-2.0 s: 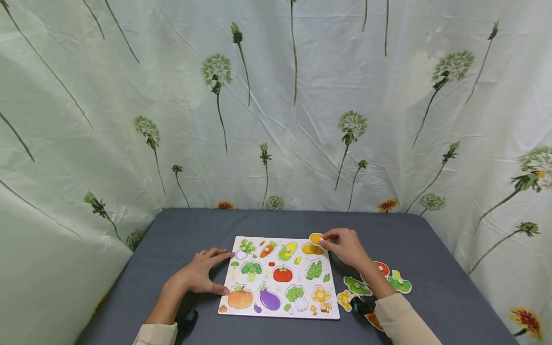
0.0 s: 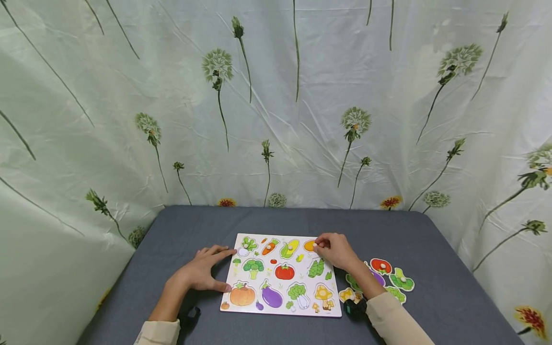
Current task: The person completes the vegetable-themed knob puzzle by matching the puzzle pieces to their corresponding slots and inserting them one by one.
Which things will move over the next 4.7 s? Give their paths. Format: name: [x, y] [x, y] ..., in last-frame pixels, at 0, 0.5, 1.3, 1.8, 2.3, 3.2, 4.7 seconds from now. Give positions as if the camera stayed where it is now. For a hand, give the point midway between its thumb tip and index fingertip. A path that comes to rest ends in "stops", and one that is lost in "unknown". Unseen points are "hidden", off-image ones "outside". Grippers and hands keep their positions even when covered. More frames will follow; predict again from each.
green broccoli puzzle piece: [402, 280] [402, 280] [402, 280] [402, 280] [402, 280] [402, 280] [392, 258]
right hand: [312, 248] [317, 248] [343, 247] [361, 252] [384, 262] [404, 280] [392, 260]

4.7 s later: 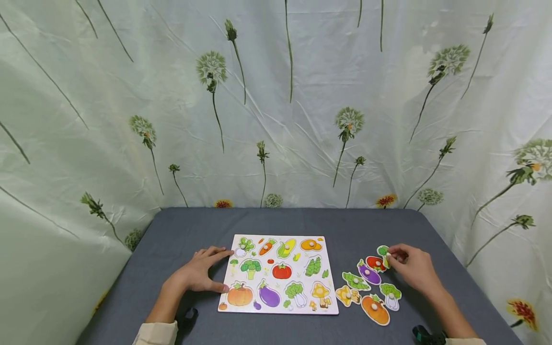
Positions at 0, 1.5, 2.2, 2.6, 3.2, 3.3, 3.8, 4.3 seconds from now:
green broccoli puzzle piece: [386, 255] [334, 241] [305, 240] [289, 242] [273, 249] [271, 250] [258, 260] [249, 267]
right hand: [387, 257] [333, 243] [303, 242] [288, 244] [271, 251] [268, 252] [255, 260] [246, 267]

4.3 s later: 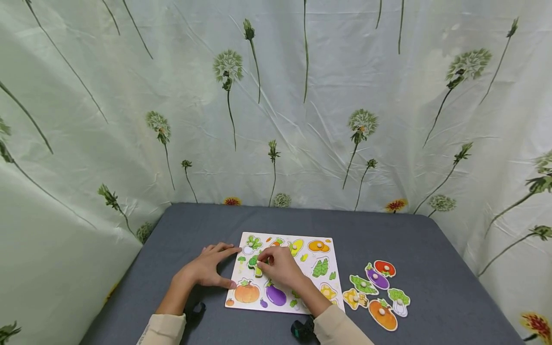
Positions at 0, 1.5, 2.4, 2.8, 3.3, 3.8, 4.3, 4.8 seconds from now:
right hand: [254, 265] [269, 260] [309, 252] [332, 255] [364, 257] [383, 264] [384, 271] [387, 270]

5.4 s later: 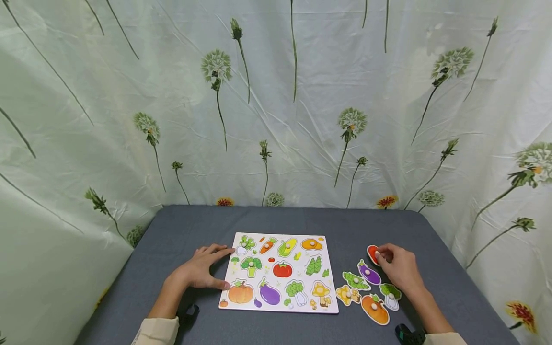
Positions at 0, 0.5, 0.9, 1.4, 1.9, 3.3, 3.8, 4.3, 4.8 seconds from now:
red tomato puzzle piece: [375, 255] [368, 250] [358, 246] [346, 244] [330, 243] [286, 260] [280, 268] stops
right hand: [376, 256] [369, 251] [359, 249] [346, 246] [330, 247] [284, 264] [278, 270] stops

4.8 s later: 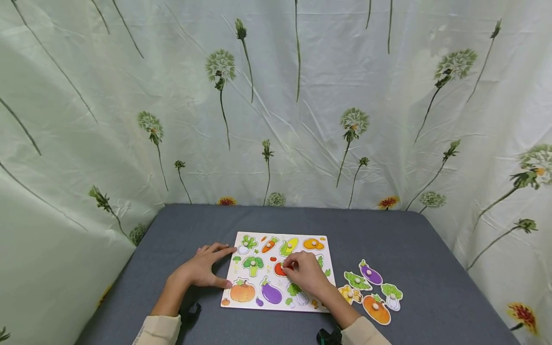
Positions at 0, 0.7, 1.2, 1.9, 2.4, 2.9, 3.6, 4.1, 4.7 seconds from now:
green pea pod puzzle piece: [358, 281] [358, 281] [358, 281] [358, 281] [358, 281] [358, 281] [357, 280] [354, 276] [353, 264]
right hand: [280, 271] [280, 269] [290, 265] [313, 259] [335, 260] [348, 271] [352, 282] [352, 277] [351, 268]

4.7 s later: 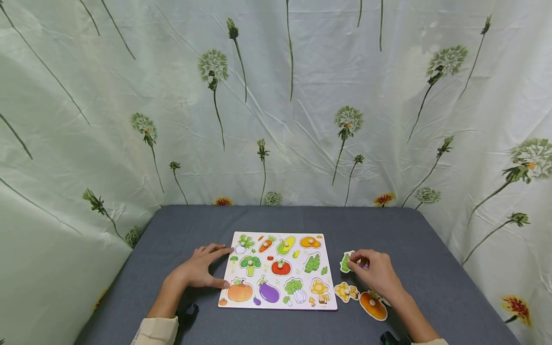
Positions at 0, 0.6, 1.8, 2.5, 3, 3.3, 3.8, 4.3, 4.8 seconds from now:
green pea pod puzzle piece: [348, 262] [342, 253] [315, 259] [313, 262] stops
right hand: [347, 265] [340, 257] [315, 261] [311, 265] [309, 266] [309, 267] [309, 267] [315, 262] [330, 260]

